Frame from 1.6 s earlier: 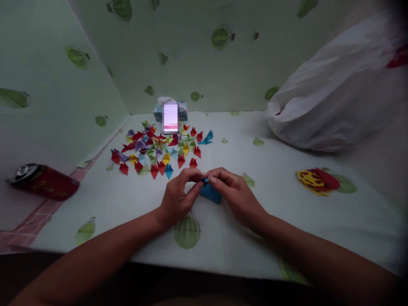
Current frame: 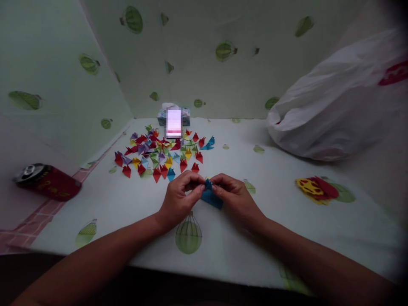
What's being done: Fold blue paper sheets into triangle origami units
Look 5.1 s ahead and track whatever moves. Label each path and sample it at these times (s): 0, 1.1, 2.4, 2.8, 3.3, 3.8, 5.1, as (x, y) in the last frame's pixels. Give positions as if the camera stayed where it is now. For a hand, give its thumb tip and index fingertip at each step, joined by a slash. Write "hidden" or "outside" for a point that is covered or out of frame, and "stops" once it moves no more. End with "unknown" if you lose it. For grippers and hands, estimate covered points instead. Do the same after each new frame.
small blue folded origami unit: (208, 184) (204, 183) (208, 186) (207, 183) (207, 184) (209, 185) (146, 181)
left hand: (205, 186)/(205, 185) (202, 185)/(201, 187) (203, 186)/(207, 187) (203, 185)/(205, 185) (204, 185)/(206, 185) (203, 185)/(206, 185) (142, 179)/(143, 181)
right hand: (209, 186)/(209, 188) (211, 192)/(205, 195) (211, 188)/(208, 185) (210, 190)/(208, 183) (209, 190)/(207, 182) (208, 191)/(206, 183) (220, 171)/(219, 169)

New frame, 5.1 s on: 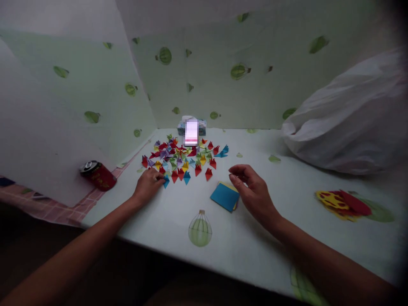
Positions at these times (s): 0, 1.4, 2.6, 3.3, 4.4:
blue paper sheet: (224, 196) (226, 196) (221, 194) (224, 193) (225, 187)
left hand: (163, 178)/(163, 180) (222, 205)/(227, 186) (219, 209)/(218, 198) (218, 196)/(219, 198) (217, 186)/(216, 185)
right hand: (231, 174)/(231, 172) (233, 191)/(229, 189) (230, 204)/(226, 204) (228, 202)/(226, 202) (233, 189)/(228, 187)

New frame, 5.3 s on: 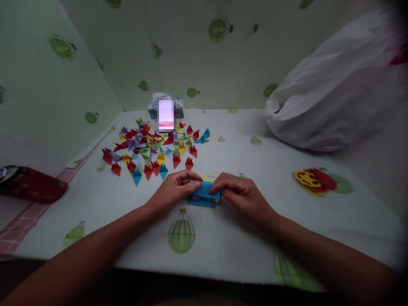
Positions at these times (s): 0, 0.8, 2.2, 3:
left hand: (202, 183)/(201, 182) (205, 190)/(202, 195) (199, 178)/(195, 185) (206, 186)/(199, 197)
right hand: (220, 189)/(211, 196) (213, 186)/(211, 195) (212, 186)/(219, 194) (211, 185)/(217, 195)

